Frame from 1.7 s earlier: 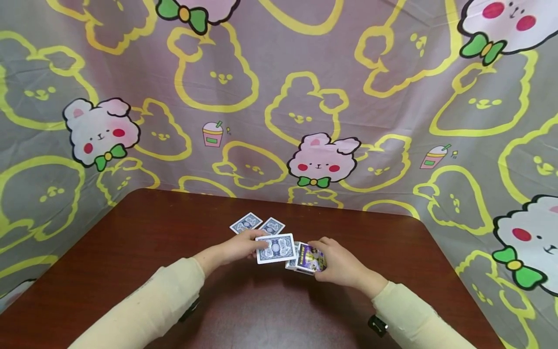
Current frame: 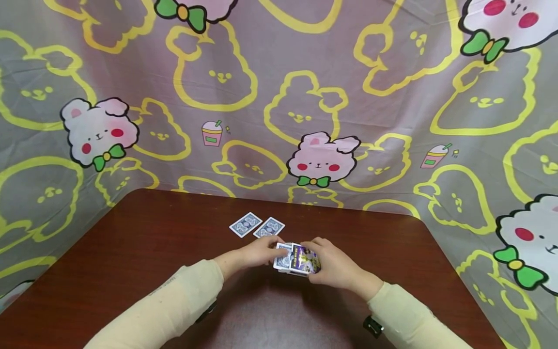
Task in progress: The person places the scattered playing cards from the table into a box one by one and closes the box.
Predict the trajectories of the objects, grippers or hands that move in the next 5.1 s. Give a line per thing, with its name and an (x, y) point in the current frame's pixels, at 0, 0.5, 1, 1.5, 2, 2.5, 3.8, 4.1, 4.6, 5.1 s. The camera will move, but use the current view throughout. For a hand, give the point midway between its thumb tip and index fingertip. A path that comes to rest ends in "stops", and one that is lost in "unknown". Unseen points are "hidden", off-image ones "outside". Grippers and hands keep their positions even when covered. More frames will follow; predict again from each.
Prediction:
blue-backed playing card: (269, 229) (269, 229) (269, 229) (269, 229) (269, 229) (271, 231) (272, 237) (274, 233) (271, 232) (277, 244)
left hand: (287, 253) (289, 255) (292, 256) (290, 248) (264, 237) (268, 242) (266, 235) (266, 234) (262, 230) (269, 241)

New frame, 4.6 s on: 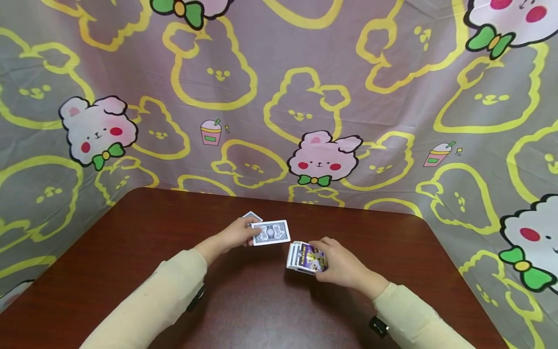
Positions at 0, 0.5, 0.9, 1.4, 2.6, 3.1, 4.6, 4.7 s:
blue-backed playing card: (270, 233) (277, 245) (276, 249) (279, 253) (286, 259) (287, 259) hidden hidden
left hand: (262, 230) (269, 241) (269, 245) (274, 249) (288, 256) (292, 255) (245, 225) (244, 225)

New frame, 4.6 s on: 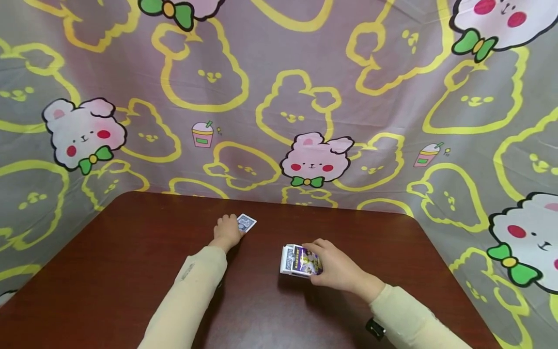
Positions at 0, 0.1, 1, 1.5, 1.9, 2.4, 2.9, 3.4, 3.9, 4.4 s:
blue-backed playing card: (243, 225) (243, 225) (243, 231) (250, 232) (259, 238) (265, 253) (269, 257) (276, 258) (279, 259) (281, 258)
left hand: (239, 228) (238, 228) (242, 235) (246, 234) (255, 239) (263, 254) (268, 259) (277, 258) (277, 258) (285, 257)

